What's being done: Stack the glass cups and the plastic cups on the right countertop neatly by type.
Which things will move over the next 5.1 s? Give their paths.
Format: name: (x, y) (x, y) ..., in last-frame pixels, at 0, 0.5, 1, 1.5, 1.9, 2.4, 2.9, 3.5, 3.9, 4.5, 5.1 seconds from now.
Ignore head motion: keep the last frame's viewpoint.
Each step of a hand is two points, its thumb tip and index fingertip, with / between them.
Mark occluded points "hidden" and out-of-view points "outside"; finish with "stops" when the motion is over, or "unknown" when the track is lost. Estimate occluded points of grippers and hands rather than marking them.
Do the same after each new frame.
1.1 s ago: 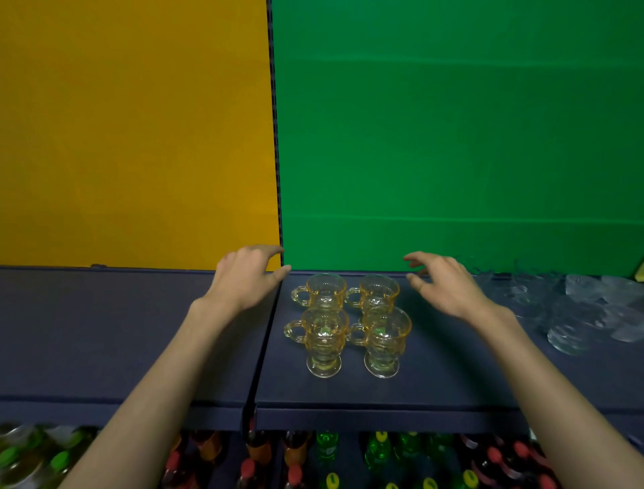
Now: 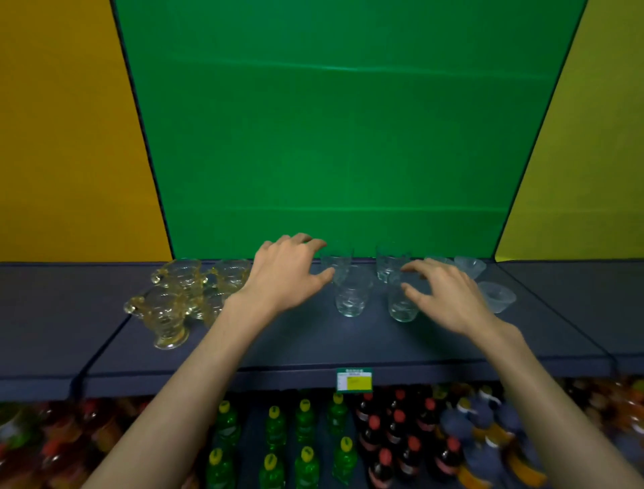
clear glass tumbler: (337, 266) (337, 266) (337, 266) (343, 256) (352, 235) (361, 259) (356, 280) (341, 283) (327, 289) (325, 294) (329, 295)
clear glass tumbler: (390, 263) (390, 263) (390, 263) (389, 259) (404, 237) (414, 259) (407, 280) (393, 283) (374, 291) stops
clear glass tumbler: (351, 293) (351, 293) (351, 293) (351, 293) (351, 293) (351, 293) (351, 293) (339, 301) (326, 306) (324, 312) (328, 313)
clear glass tumbler: (404, 298) (404, 298) (404, 298) (404, 298) (404, 298) (404, 298) (404, 298) (391, 301) (372, 308) (370, 313) (371, 314)
left hand: (333, 267)/(322, 239) (356, 258)/(341, 239) (352, 253)/(333, 237) (356, 255)/(329, 233) (369, 230)/(342, 208) (383, 252)/(352, 227) (377, 277)/(347, 252) (362, 294)/(328, 270) (344, 309)/(311, 278) (341, 327)/(312, 295) (341, 307)/(305, 274)
right hand: (401, 284)/(401, 268) (408, 264)/(407, 249) (387, 251)/(398, 230) (381, 257)/(397, 233) (393, 232)/(409, 209) (405, 253)/(417, 228) (395, 278)/(410, 248) (383, 302)/(403, 272) (363, 318)/(380, 292) (363, 329)/(378, 305) (367, 322)/(380, 291)

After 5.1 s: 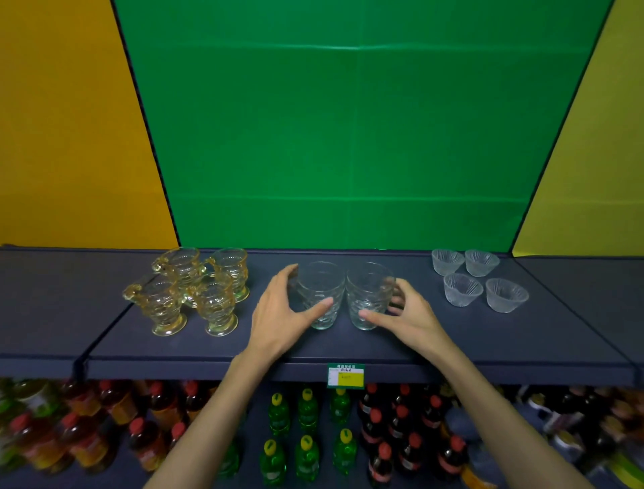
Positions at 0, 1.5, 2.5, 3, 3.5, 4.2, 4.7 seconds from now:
small ribbed plastic cup: (447, 261) (447, 261) (454, 247) (466, 263) (465, 280) (470, 300) (472, 302)
small ribbed plastic cup: (481, 263) (481, 263) (483, 253) (512, 269) (505, 284) (515, 304) (517, 305)
small ribbed plastic cup: (462, 289) (462, 289) (462, 289) (462, 289) (464, 290) (470, 315) (472, 317)
small ribbed plastic cup: (506, 295) (506, 295) (506, 295) (506, 295) (508, 294) (519, 319) (522, 318)
left hand: (331, 301)/(299, 265) (475, 251)/(450, 232) (470, 255)/(445, 233) (489, 272)/(458, 243) (490, 297)/(456, 266) (494, 327)/(459, 299) (498, 331)/(461, 302)
right hand: (359, 317)/(378, 285) (511, 242)/(509, 229) (480, 264)/(487, 240) (507, 279)/(509, 257) (496, 304)/(502, 272) (506, 329)/(514, 298) (512, 329)/(512, 299)

